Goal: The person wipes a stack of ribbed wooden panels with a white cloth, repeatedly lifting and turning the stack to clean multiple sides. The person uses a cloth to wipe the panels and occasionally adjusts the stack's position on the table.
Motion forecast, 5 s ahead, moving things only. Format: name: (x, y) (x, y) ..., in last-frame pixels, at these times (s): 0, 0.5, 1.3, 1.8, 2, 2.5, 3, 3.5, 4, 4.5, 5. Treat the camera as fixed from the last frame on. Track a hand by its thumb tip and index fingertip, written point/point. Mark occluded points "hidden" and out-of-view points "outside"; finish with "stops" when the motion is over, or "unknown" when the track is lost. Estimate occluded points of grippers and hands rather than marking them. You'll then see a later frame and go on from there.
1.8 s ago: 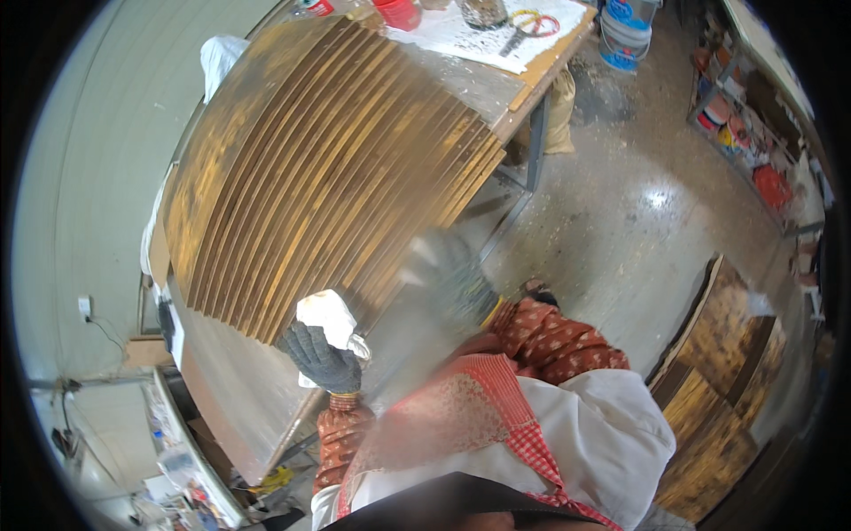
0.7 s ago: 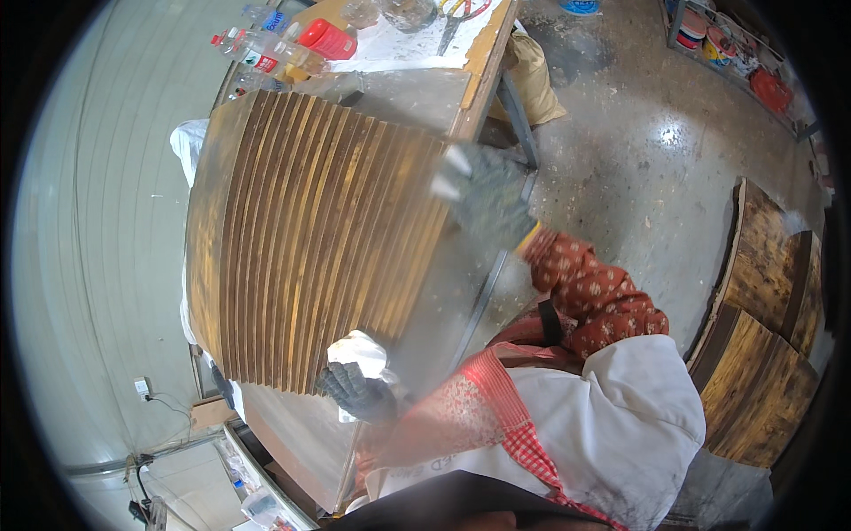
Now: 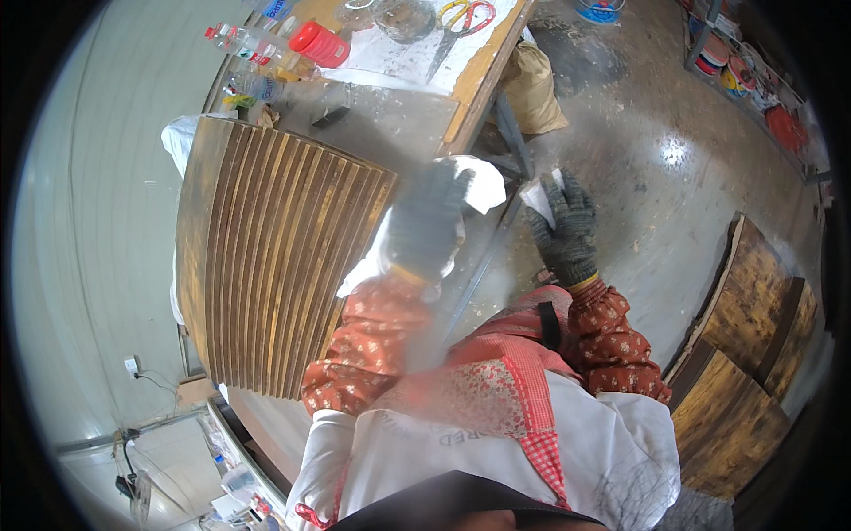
white cloth: (465, 190) (327, 289) (328, 286) (336, 284) (347, 286) (421, 228) (409, 321) (410, 369) (442, 370) (293, 400) (301, 393)
small white sanding pad: (539, 198) (414, 271) (404, 276) (404, 279) (434, 210) (523, 167) (499, 175) (396, 298) (357, 379) (386, 173) (328, 337)
left hand: (454, 214)/(455, 176) (322, 314)/(309, 292) (323, 311)/(312, 287) (329, 309)/(317, 283) (340, 311)/(330, 286) (418, 264)/(421, 231) (477, 274)/(474, 249) (416, 382)/(398, 374) (425, 385)/(411, 383) (309, 398)/(298, 406) (319, 390)/(301, 401)
right hand: (525, 216)/(536, 174) (415, 277)/(398, 244) (400, 284)/(397, 249) (412, 285)/(401, 265) (444, 244)/(428, 217) (513, 187)/(517, 145) (510, 198)/(485, 163) (414, 313)/(394, 309) (386, 382)/(361, 386) (412, 178)/(371, 190) (332, 334)/(316, 336)

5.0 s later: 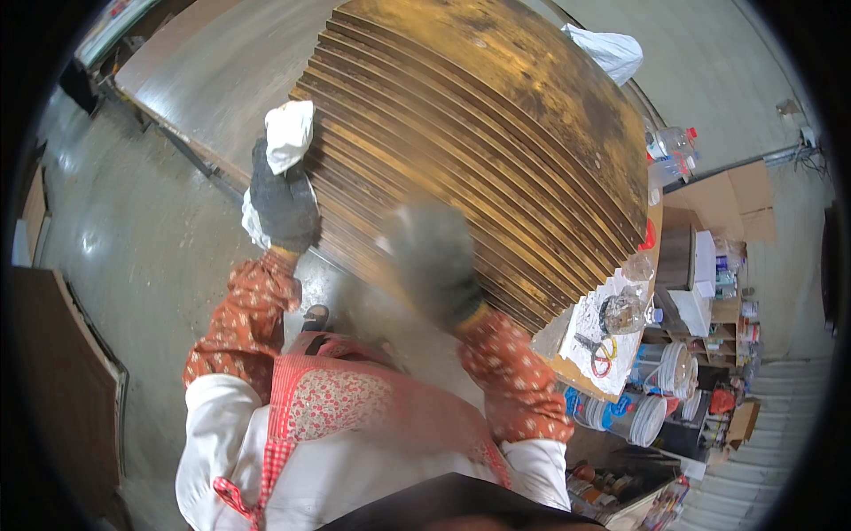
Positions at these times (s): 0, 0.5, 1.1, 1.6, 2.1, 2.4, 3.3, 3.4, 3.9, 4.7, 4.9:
white cloth: (287, 138) (283, 139) (254, 122) (268, 134) (255, 130) (251, 117) (272, 111) (272, 112) (245, 74) (280, 85) (285, 83)
small white sanding pad: (392, 236) (396, 225) (565, 313) (284, 116) (514, 273) (604, 323) (298, 86) (361, 132) (586, 351) (301, 65) (374, 118)
left hand: (291, 167)/(275, 137) (290, 170)/(274, 138) (268, 146)/(249, 136) (290, 163)/(268, 149) (276, 160)/(254, 149) (264, 141)/(243, 131) (295, 147)/(280, 129) (285, 141)/(268, 132) (248, 93)/(248, 89) (279, 112)/(283, 109) (280, 105)/(288, 105)
right hand: (395, 241)/(395, 219) (397, 245)/(395, 222) (548, 328)/(565, 303) (297, 135)/(284, 108) (509, 288)/(520, 257) (580, 341)/(607, 320) (294, 127)/(289, 89) (362, 165)/(361, 132) (594, 345)/(625, 333) (288, 99)/(295, 69) (363, 143)/(378, 115)

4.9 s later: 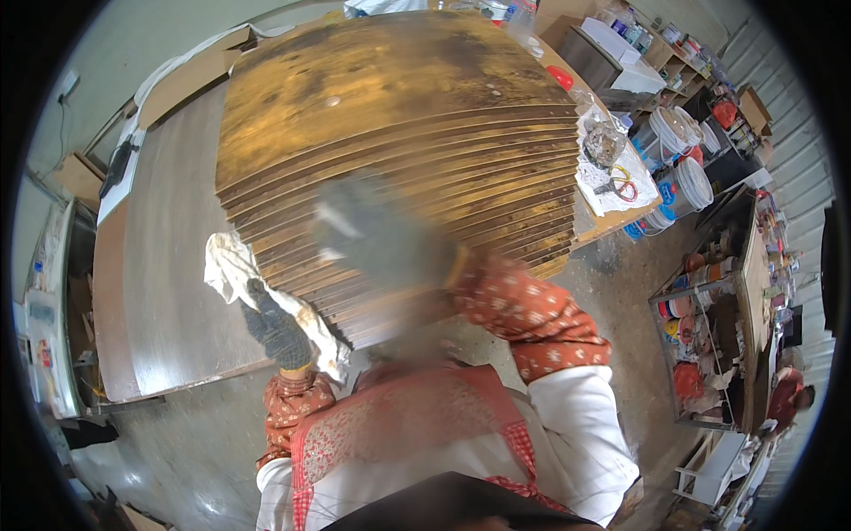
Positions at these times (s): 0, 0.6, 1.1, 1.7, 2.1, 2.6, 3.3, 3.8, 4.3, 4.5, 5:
white cloth: (235, 271) outside (419, 60) (403, 51) (398, 45) (403, 46) (413, 49) (417, 48) (409, 47) (407, 49) (272, 85)
small white sanding pad: (332, 228) (494, 183) (571, 163) (595, 198) (569, 193) (546, 210) (541, 212) (550, 216) (587, 202) (601, 213) (483, 233)
left hand: (253, 288)/(255, 279) (276, 42)/(272, 15) (378, 85)/(375, 63) (364, 75)/(364, 55) (354, 73)/(361, 49) (357, 73)/(365, 50) (369, 75)/(375, 52) (375, 72)/(374, 50) (373, 74)/(372, 52) (363, 80)/(369, 55) (252, 125)/(241, 101)
right hand: (345, 250)/(333, 224) (489, 201)/(494, 177) (560, 165)/(588, 152) (585, 192)/(599, 189) (552, 206)/(566, 191) (529, 221)/(541, 200) (514, 225)/(530, 212) (516, 233)/(539, 213) (568, 214)/(583, 196) (585, 220)/(606, 197) (490, 256)/(481, 239)

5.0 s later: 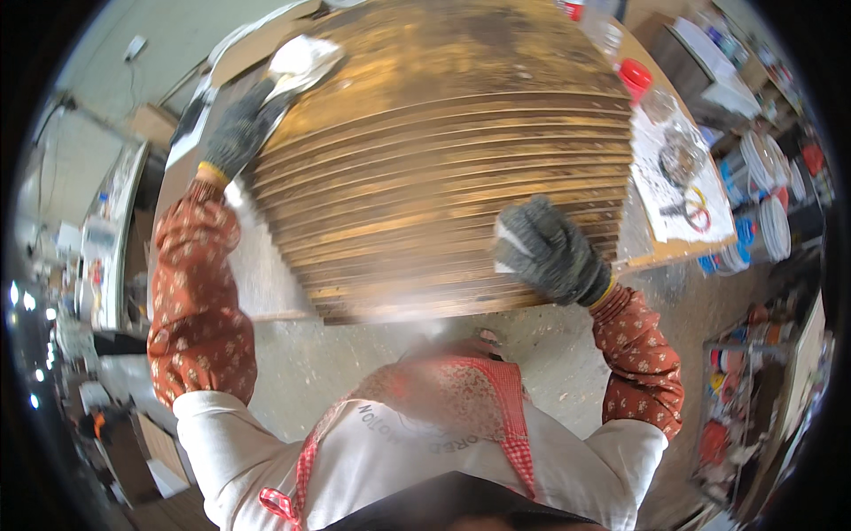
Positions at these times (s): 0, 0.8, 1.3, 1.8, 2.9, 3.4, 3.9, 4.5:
white cloth: (300, 66) (320, 55) (323, 55) (322, 51) (298, 62) (293, 68) (283, 72) (277, 70)
small white sanding pad: (508, 242) (472, 239) (311, 279) (503, 190) (628, 196) (310, 207) (566, 159) (525, 169)
left hand: (279, 107)/(272, 82) (307, 95)/(303, 68) (312, 84)/(306, 65) (311, 87)/(307, 69) (302, 100)/(283, 77) (282, 107)/(271, 85) (265, 114)/(263, 92) (265, 105)/(267, 91)
right hand: (512, 267)/(502, 248) (482, 266)/(462, 226) (336, 286)/(307, 263) (507, 220)/(487, 183) (613, 196)/(629, 155) (329, 235)/(317, 213) (541, 165)/(557, 143) (515, 179)/(531, 158)

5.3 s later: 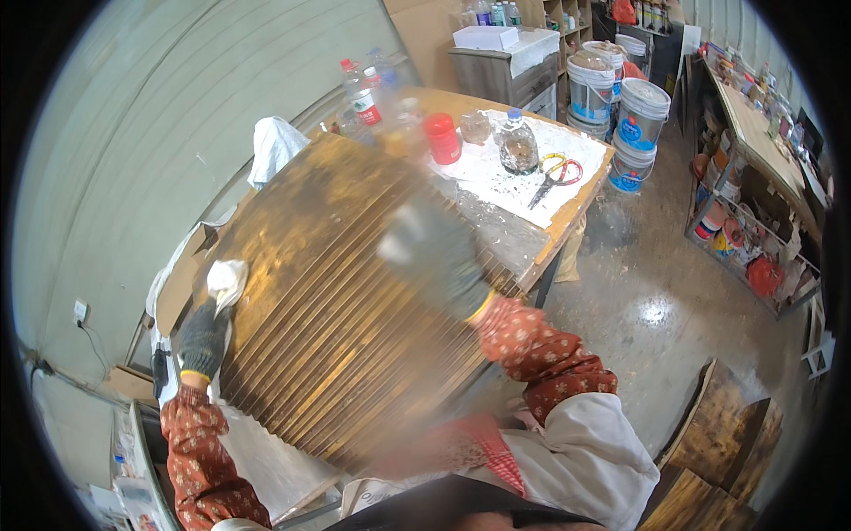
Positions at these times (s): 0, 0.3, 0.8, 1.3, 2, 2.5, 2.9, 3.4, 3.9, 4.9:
white cloth: (226, 284) (307, 196) (306, 198) (307, 196) (314, 194) (311, 195) (307, 197) (281, 203) (224, 297) (220, 331)
small white sanding pad: (400, 234) (374, 246) (407, 219) (416, 216) (438, 196) (478, 176) (480, 192) (463, 186) (413, 238) (419, 207)
left hand: (225, 313)/(213, 300) (297, 226)/(286, 209) (293, 228)/(283, 213) (293, 231)/(283, 213) (299, 227)/(291, 207) (298, 227)/(288, 209) (295, 227)/(283, 213) (282, 224)/(270, 226) (280, 225)/(266, 218) (272, 231)/(251, 227)
right hand: (395, 259)/(390, 230) (371, 269)/(366, 241) (399, 245)/(395, 216) (416, 242)/(414, 229) (432, 213)/(439, 182) (470, 181)/(477, 155) (491, 185)/(480, 166) (472, 186)/(458, 165) (432, 249)/(409, 236) (443, 220)/(407, 213)

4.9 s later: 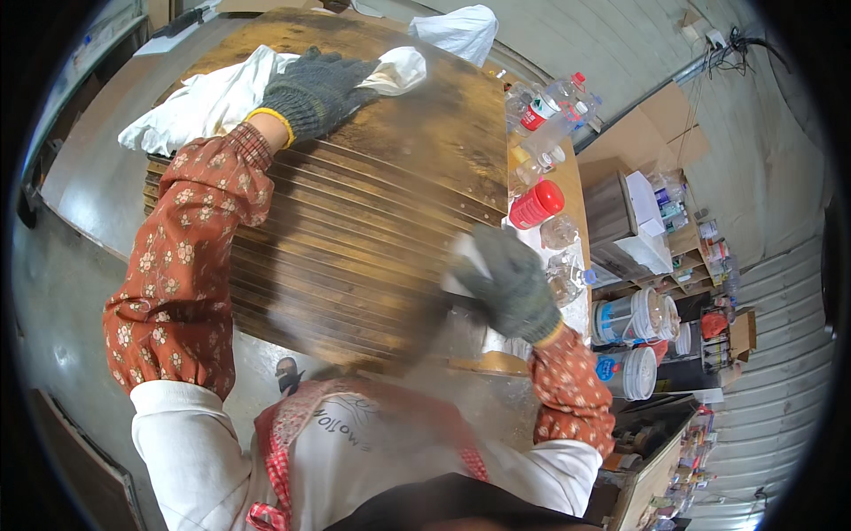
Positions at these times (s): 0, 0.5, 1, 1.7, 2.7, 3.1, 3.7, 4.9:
white cloth: (226, 96) (230, 93) (240, 96) (271, 99) (302, 76) (317, 73) (314, 72) (411, 141)
small white sanding pad: (464, 263) (458, 261) (496, 266) (502, 244) (501, 234) (510, 253) (450, 238) (501, 279)
left hand: (369, 94)/(364, 64) (365, 96)/(359, 65) (373, 99)/(368, 69) (392, 137)/(400, 102) (379, 153)/(408, 128) (379, 150)/(404, 123) (375, 142)/(399, 120) (368, 133)/(395, 112)
right hand: (459, 291)/(453, 256) (450, 292)/(447, 253) (479, 277)/(522, 243) (487, 245)/(533, 230) (474, 233)/(507, 229) (479, 244)/(510, 251) (405, 239)/(439, 222) (470, 273)/(500, 267)

